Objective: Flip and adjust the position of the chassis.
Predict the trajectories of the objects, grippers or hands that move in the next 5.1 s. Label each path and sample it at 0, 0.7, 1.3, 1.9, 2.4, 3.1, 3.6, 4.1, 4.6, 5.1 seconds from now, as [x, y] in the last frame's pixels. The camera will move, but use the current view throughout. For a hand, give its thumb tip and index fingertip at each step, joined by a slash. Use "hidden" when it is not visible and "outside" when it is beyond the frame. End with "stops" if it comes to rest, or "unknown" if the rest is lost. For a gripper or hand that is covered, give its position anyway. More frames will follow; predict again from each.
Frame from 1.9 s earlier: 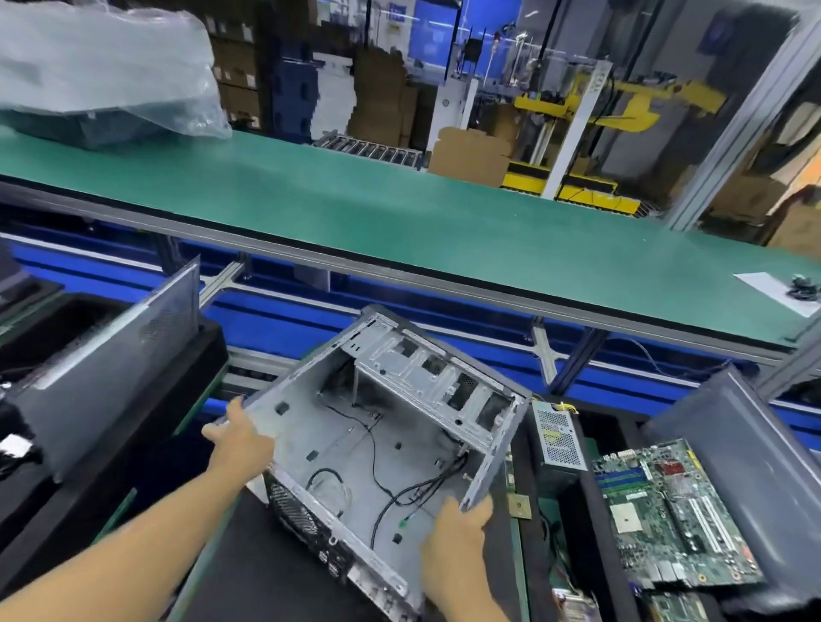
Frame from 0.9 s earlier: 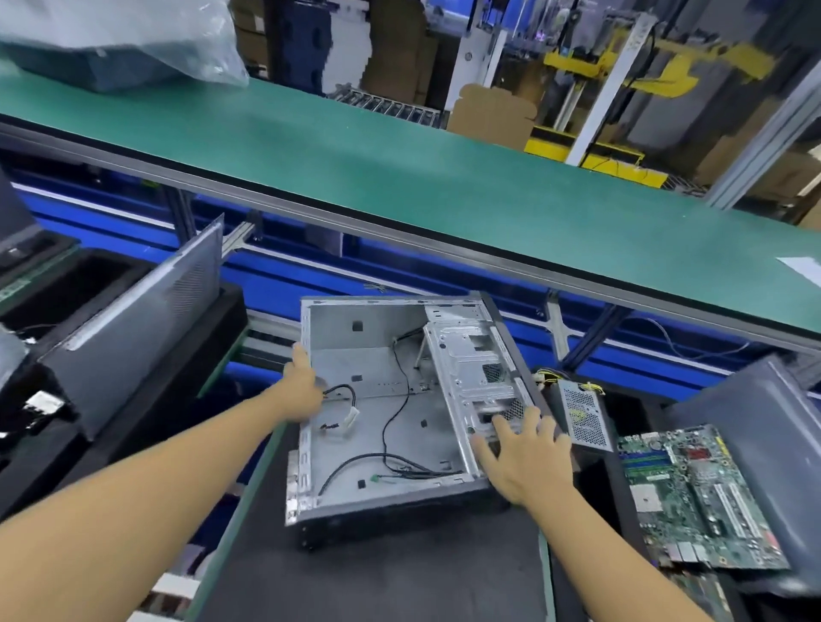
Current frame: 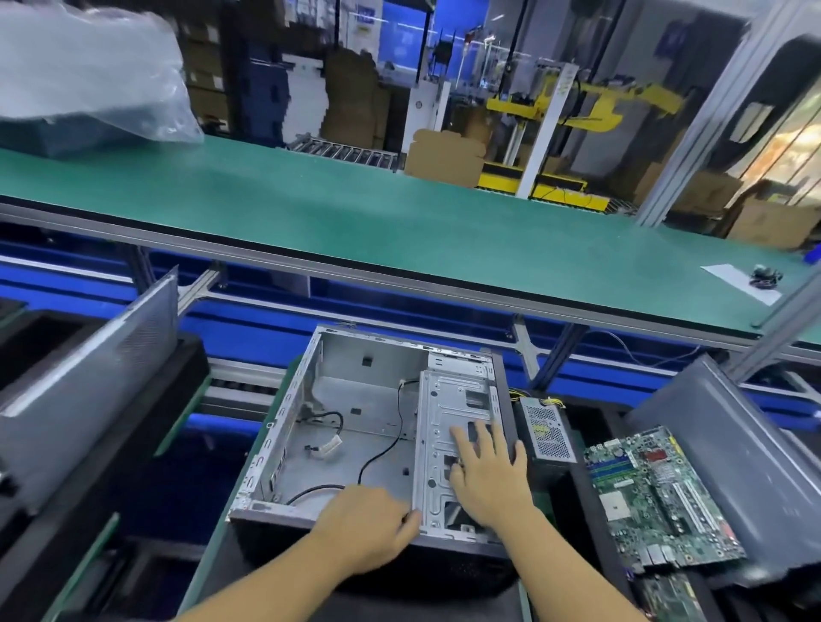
open metal computer chassis: [378, 455] [378, 477] [357, 480] [371, 470] [366, 454] [384, 448] [374, 452] [387, 362] [389, 375] [387, 390]
left hand: [420, 511]/[386, 525] [254, 471]/[252, 446] [248, 457]/[191, 406] [289, 438]/[238, 419] [265, 422]/[249, 377] [289, 398]/[278, 389] [282, 400]/[273, 398] [274, 350]/[275, 338] [280, 394]/[276, 367] [278, 434]/[265, 454]
right hand: [456, 460]/[458, 422] [386, 504]/[427, 522] [447, 449]/[464, 414] [476, 435]/[506, 425] [473, 444]/[490, 456] [473, 435]/[501, 451] [478, 441]/[481, 440] [494, 367]/[491, 354] [487, 432]/[495, 395] [479, 479]/[484, 468]

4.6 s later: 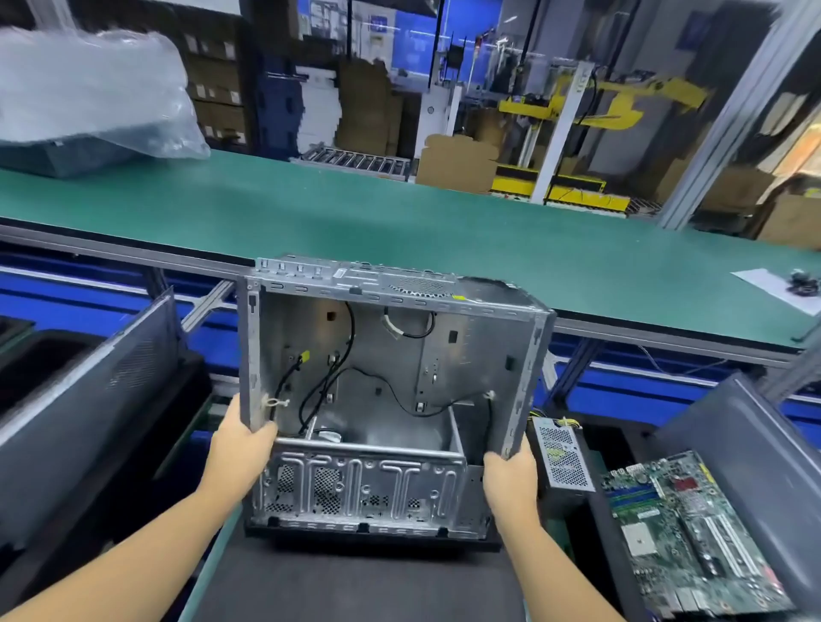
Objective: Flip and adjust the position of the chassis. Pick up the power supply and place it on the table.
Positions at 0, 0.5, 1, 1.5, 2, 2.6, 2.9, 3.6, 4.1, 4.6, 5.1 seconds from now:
open metal computer chassis: [389, 398] [385, 417] [392, 404] [400, 348] [399, 331] [392, 343] [401, 347] stops
gray power supply with cables: [559, 462] [559, 462] [559, 462] [559, 462] [559, 462] [559, 462] [559, 462] [559, 462] [559, 462] [564, 447] [559, 484]
left hand: [269, 423]/[266, 393] [267, 465]/[255, 485] [280, 463]/[272, 464] [303, 404]/[295, 412] [312, 384]/[308, 395] [318, 406]/[301, 420] [352, 468]/[352, 494] [522, 499]/[514, 504] [510, 569]/[508, 489] [509, 566]/[507, 493] [489, 473]/[496, 500]
right hand: [493, 463]/[502, 421] [484, 515]/[490, 501] [481, 510]/[480, 504] [477, 441]/[481, 439] [479, 421]/[486, 413] [449, 450]/[496, 441] [496, 563]/[514, 526] [605, 549]/[624, 524] [538, 454]/[582, 436] [546, 462]/[577, 424] [589, 470]/[567, 475]

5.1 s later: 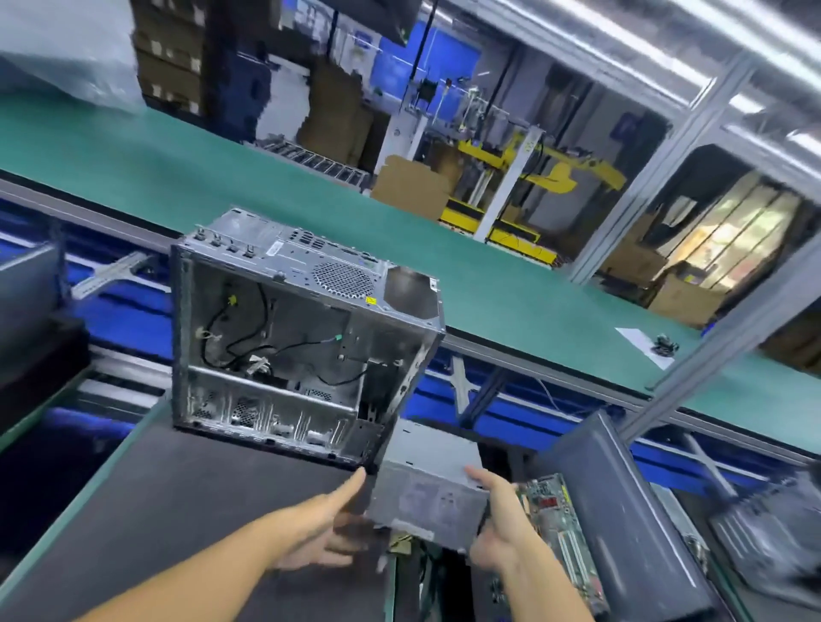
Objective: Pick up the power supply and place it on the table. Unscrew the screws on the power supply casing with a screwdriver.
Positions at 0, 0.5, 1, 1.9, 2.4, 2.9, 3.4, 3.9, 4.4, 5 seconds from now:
gray power supply with cables: [430, 487] [273, 577] [191, 614] [143, 571] [194, 512] [203, 557] [227, 588] [210, 593] [205, 559] [205, 559]
left hand: [365, 471]/[372, 501] [226, 609]/[233, 528] outside [36, 598]/[121, 542] [106, 587]/[151, 471] outside/[147, 544] outside/[243, 511] [196, 608]/[222, 498] outside outside
right hand: [456, 475]/[439, 480] outside/[312, 567] [228, 585]/[244, 573] [273, 556]/[238, 557] [328, 470]/[294, 510] [309, 504]/[288, 523] [321, 533]/[303, 546] [228, 530]/[238, 486] outside outside

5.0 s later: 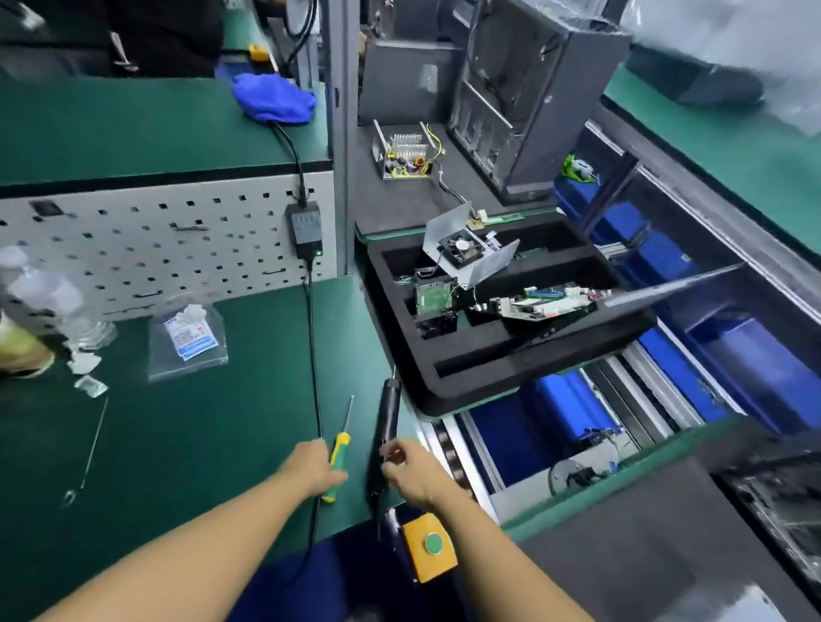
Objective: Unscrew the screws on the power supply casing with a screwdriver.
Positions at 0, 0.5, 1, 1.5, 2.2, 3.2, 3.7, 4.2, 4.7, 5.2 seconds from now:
green and yellow screwdriver: [339, 455] [361, 445] [548, 449] outside outside outside outside outside outside outside
left hand: [344, 474]/[323, 467] [371, 455]/[364, 460] [540, 429]/[543, 441] outside outside outside outside outside outside outside
right hand: [386, 466]/[382, 457] [372, 455]/[375, 449] [546, 461]/[542, 431] outside outside outside outside outside outside outside

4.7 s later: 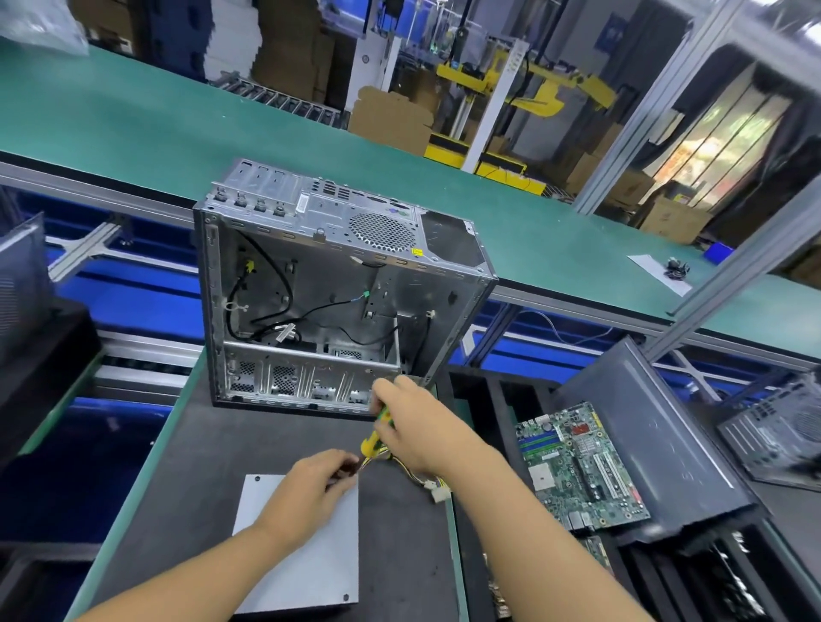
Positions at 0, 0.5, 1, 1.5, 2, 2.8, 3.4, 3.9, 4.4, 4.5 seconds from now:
green and yellow screwdriver: [377, 436] [370, 443] [368, 444] [368, 451] [367, 450] [367, 449] [363, 448] [364, 451] stops
left hand: [350, 481]/[357, 471] [352, 477]/[346, 484] [347, 484]/[349, 483] [349, 485]/[344, 481] stops
right hand: [381, 420]/[380, 414] [377, 427]/[369, 408] [374, 435]/[369, 413] [362, 423]/[380, 410] [362, 406]/[378, 408] [366, 406]/[377, 401] [362, 434]/[368, 406] [354, 413]/[378, 399] [350, 414]/[374, 411] [353, 424]/[365, 415]

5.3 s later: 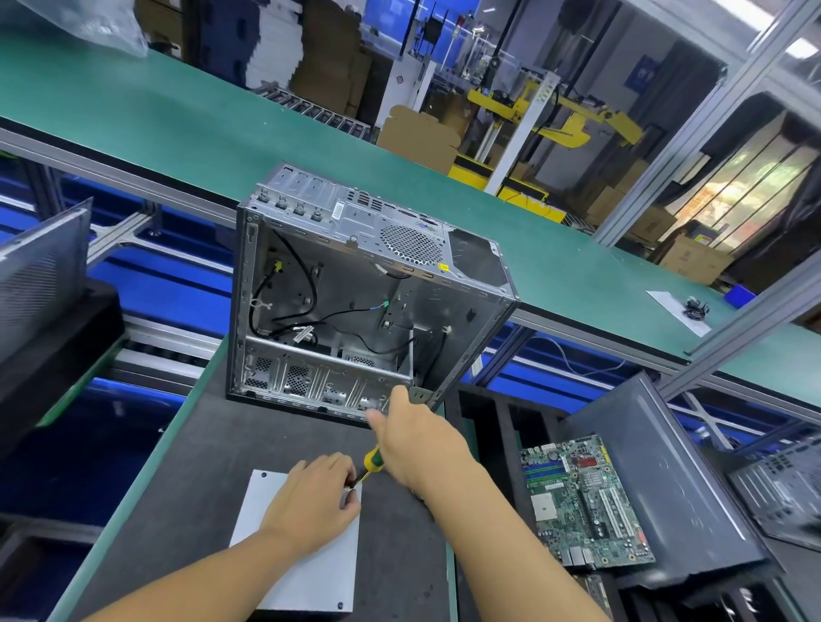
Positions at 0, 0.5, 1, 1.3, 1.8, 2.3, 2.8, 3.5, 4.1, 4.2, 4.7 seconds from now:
right hand: [369, 413]/[395, 417] [374, 410]/[393, 418] [381, 420]/[391, 421] [376, 417]/[400, 418] [377, 424]/[388, 420] [383, 440]/[387, 423] [377, 453]/[377, 425] [380, 434]/[381, 421] [367, 427]/[389, 420] [376, 423]/[389, 421] [383, 440]/[383, 415]

